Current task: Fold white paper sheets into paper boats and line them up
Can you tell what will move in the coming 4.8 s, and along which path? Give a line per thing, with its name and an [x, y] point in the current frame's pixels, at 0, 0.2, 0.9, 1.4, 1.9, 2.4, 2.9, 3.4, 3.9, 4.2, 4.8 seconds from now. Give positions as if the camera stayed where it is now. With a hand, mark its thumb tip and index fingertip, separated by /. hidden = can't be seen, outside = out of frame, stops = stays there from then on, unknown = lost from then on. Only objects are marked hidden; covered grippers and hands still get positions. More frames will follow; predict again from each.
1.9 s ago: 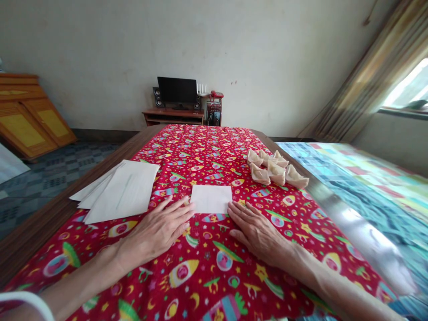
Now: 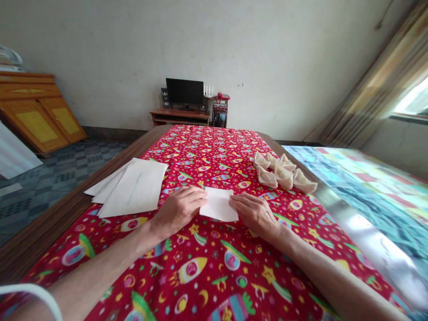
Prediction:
left hand: [200, 203]/[211, 204] [207, 212]/[212, 214] [209, 199]/[204, 206] [216, 201]/[221, 187] [223, 217]/[229, 204] [224, 219]/[230, 207] [214, 220]/[219, 208] [212, 219]/[218, 208] [208, 213]/[212, 209] [206, 210]/[211, 206] [207, 210]/[220, 191]
right hand: [237, 208]/[228, 205] [241, 210]/[232, 209] [234, 202]/[238, 210] [234, 202]/[239, 209] [236, 201]/[239, 207] [233, 215]/[227, 203] [233, 221]/[228, 210] [235, 219]/[229, 213] [236, 199]/[241, 203] [234, 204]/[238, 208] [232, 215]/[233, 219]

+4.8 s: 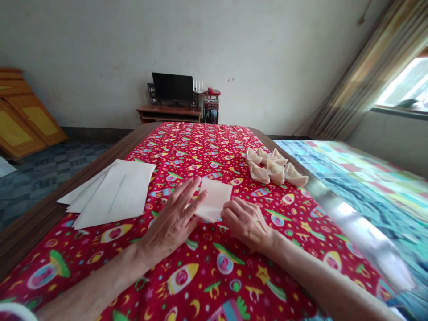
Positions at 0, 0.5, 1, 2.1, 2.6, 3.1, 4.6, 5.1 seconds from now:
white paper sheet being folded: [213, 199] [211, 200] [211, 201] [211, 201] [213, 199] [212, 201] [213, 199] [212, 210]
left hand: [197, 212]/[209, 192] [203, 218]/[201, 222] [200, 215]/[195, 220] [200, 214]/[194, 219] [205, 221]/[220, 215] [193, 229]/[216, 217] [195, 204]/[204, 204] [188, 221]/[209, 211]
right hand: [224, 215]/[225, 219] [221, 216]/[220, 219] [225, 228]/[223, 229] [224, 230]/[219, 219] [224, 228]/[220, 221] [228, 226]/[223, 223] [232, 207]/[229, 205] [221, 233]/[217, 233]

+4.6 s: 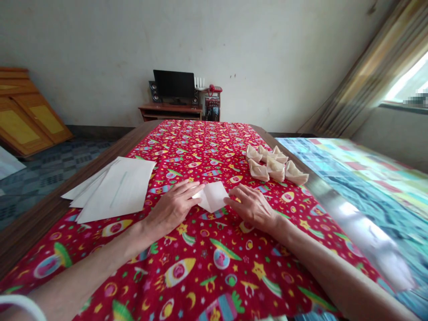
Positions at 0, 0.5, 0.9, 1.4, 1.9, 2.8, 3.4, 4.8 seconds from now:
white paper sheet being folded: [212, 196] [211, 207] [207, 203] [205, 201] [205, 200] [205, 201] [206, 201] [211, 203]
left hand: [194, 200]/[203, 200] [186, 217]/[208, 208] [191, 223]/[209, 212] [191, 221]/[208, 212] [188, 225]/[206, 216] [189, 226]/[209, 216] [188, 226]/[210, 216] [180, 230]/[204, 220]
right hand: [230, 203]/[227, 202] [218, 229]/[215, 229] [216, 209]/[219, 215] [214, 205]/[220, 211] [214, 203]/[220, 209] [215, 203]/[220, 208] [215, 203]/[219, 207] [233, 233]/[220, 219]

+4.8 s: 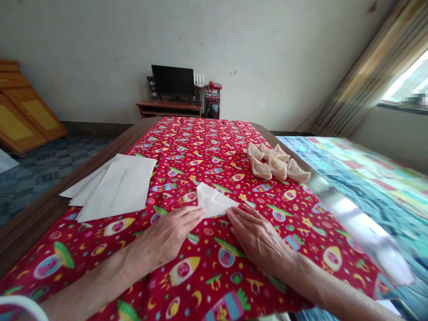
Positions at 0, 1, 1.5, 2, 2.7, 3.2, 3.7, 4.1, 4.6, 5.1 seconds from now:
white paper sheet being folded: [214, 202] [214, 202] [215, 200] [210, 203] [210, 201] [208, 197] [210, 200] [210, 200] [210, 200] [212, 192]
left hand: [183, 229]/[207, 218] [207, 209]/[215, 189] [209, 206]/[216, 178] [204, 194]/[203, 193] [190, 198]/[201, 199] [209, 221]/[221, 203] [197, 217]/[207, 202] [186, 211]/[197, 200] [202, 199]/[204, 187] [202, 185]/[202, 186]
right hand: [237, 231]/[224, 217] [230, 205]/[233, 206] [229, 195]/[230, 198] [222, 199]/[224, 200] [225, 209]/[225, 209] [221, 222]/[212, 205] [230, 221]/[220, 210] [235, 220]/[227, 213] [223, 207]/[225, 189] [225, 189]/[228, 194]

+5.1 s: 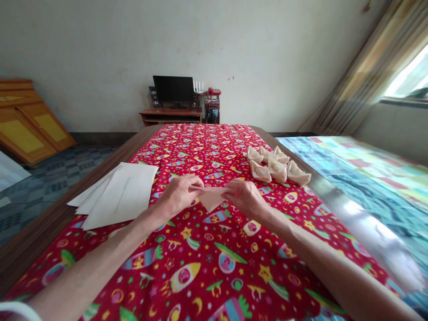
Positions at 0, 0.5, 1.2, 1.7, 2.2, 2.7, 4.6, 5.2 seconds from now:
left hand: [202, 190]/[201, 191] [200, 207]/[201, 211] [198, 197]/[195, 204] [199, 196]/[204, 188] [219, 220]/[225, 203] [203, 219]/[210, 203] [208, 196]/[213, 186] [202, 198]/[210, 185]
right hand: [225, 193]/[228, 198] [228, 205]/[231, 211] [231, 200]/[235, 205] [231, 200]/[235, 205] [231, 201]/[224, 191] [235, 217]/[225, 208] [214, 200]/[216, 198] [223, 200]/[224, 202]

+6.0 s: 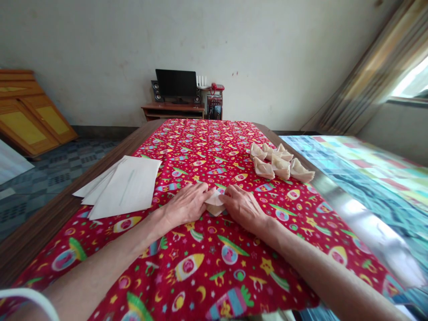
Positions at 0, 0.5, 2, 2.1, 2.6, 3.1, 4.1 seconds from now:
left hand: [205, 202]/[215, 194] [209, 208]/[213, 209] [206, 199]/[200, 203] [207, 199]/[204, 199] [206, 212]/[219, 207] [195, 211]/[210, 207] [215, 192]/[212, 201]
right hand: [223, 202]/[225, 204] [224, 201]/[225, 204] [223, 200]/[228, 203] [223, 200]/[228, 204] [227, 201]/[233, 203] [228, 211]/[224, 210] [215, 208]/[215, 191]

